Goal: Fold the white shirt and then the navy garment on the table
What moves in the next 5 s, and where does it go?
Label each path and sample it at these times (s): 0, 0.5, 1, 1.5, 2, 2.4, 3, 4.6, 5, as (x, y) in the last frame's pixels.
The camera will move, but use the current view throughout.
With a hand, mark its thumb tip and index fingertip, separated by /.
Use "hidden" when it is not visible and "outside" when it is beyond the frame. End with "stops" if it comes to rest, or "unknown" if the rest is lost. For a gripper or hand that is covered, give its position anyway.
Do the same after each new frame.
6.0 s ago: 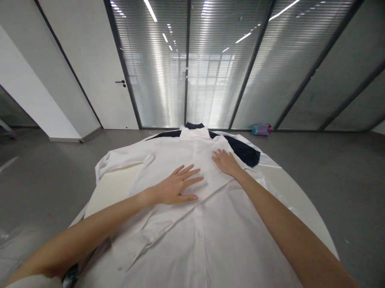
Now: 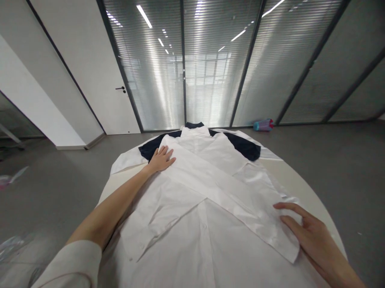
left hand: (174, 159)/(174, 152) (213, 175)/(214, 164) (209, 164)/(210, 158) (194, 135)/(195, 127) (196, 133)/(197, 129) (205, 141)/(198, 143) (209, 138)/(207, 135) (329, 282)/(336, 281) outside
right hand: (278, 213)/(274, 207) (252, 202)/(247, 190) (239, 216)/(233, 195) (239, 215)/(233, 196) (239, 215)/(233, 196) (239, 215)/(233, 196) (239, 215)/(234, 196) (333, 184)/(317, 186) (329, 198)/(320, 200)

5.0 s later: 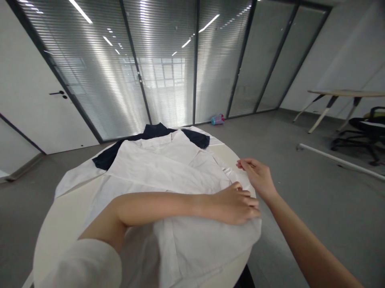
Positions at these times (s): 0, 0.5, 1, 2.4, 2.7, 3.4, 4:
white long-sleeved button-up shirt: (165, 190) (160, 200) (151, 200) (160, 197) (161, 197) (148, 198) (153, 203)
left hand: (250, 214)/(252, 216) (221, 228)/(214, 233) (189, 252)/(182, 255) unknown
right hand: (239, 160)/(238, 164) (195, 137)/(199, 145) (164, 141)/(172, 139) (159, 142)/(162, 136) (160, 140)/(161, 137) (159, 137)/(158, 137) (170, 160)/(168, 156)

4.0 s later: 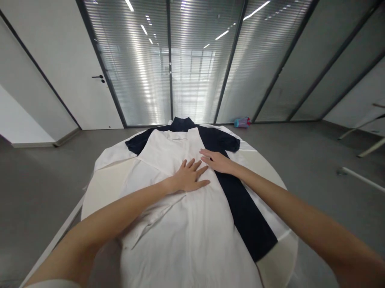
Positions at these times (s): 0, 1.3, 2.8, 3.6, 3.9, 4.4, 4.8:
white long-sleeved button-up shirt: (177, 196) (172, 200) (186, 193) (186, 191) (190, 190) stops
left hand: (207, 180)/(206, 167) (143, 145)/(145, 146) (168, 138)/(166, 137) (185, 139)/(182, 142) (184, 136)/(183, 136) (196, 146)/(196, 143) (185, 194)/(190, 179)
right hand: (200, 158)/(197, 153) (105, 283)/(110, 281) (187, 264)/(193, 272) unknown

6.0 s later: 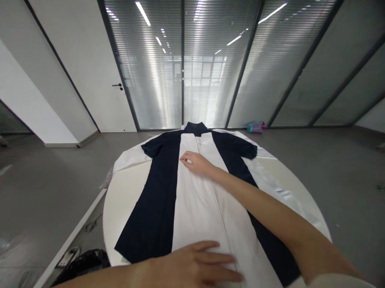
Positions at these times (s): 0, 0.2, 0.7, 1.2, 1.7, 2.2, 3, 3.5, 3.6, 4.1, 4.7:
white long-sleeved button-up shirt: (206, 194) (206, 194) (207, 197) (206, 198) (207, 197) (206, 193) (204, 191) (206, 193) (206, 197) (204, 185) (204, 181)
left hand: outside outside outside outside outside (209, 286)/(231, 272) unknown
right hand: (182, 161)/(179, 162) (203, 199)/(196, 194) outside/(247, 283) outside outside outside (268, 277)/(245, 254) (267, 264)/(247, 246) (268, 262)/(249, 250) (245, 214)/(259, 232) (244, 209)/(247, 196)

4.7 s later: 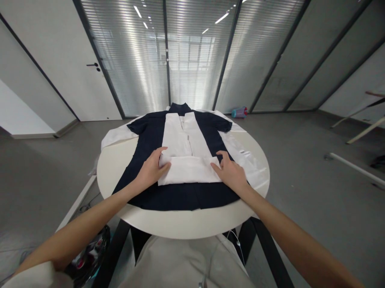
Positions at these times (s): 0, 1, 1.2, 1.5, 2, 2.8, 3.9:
white long-sleeved button-up shirt: (186, 151) (187, 151) (187, 151) (187, 151) (187, 145) stops
left hand: (168, 162)/(168, 150) (183, 173)/(183, 159) (184, 173)/(184, 159) (166, 162)/(161, 157) (165, 151)/(161, 152) (166, 153)/(168, 153) (179, 158)/(183, 153)
right hand: (214, 162)/(217, 154) (200, 177)/(197, 158) (198, 177)/(196, 159) (211, 165)/(212, 160) (212, 151)/(212, 150) (214, 148)/(217, 139) (210, 157)/(208, 159)

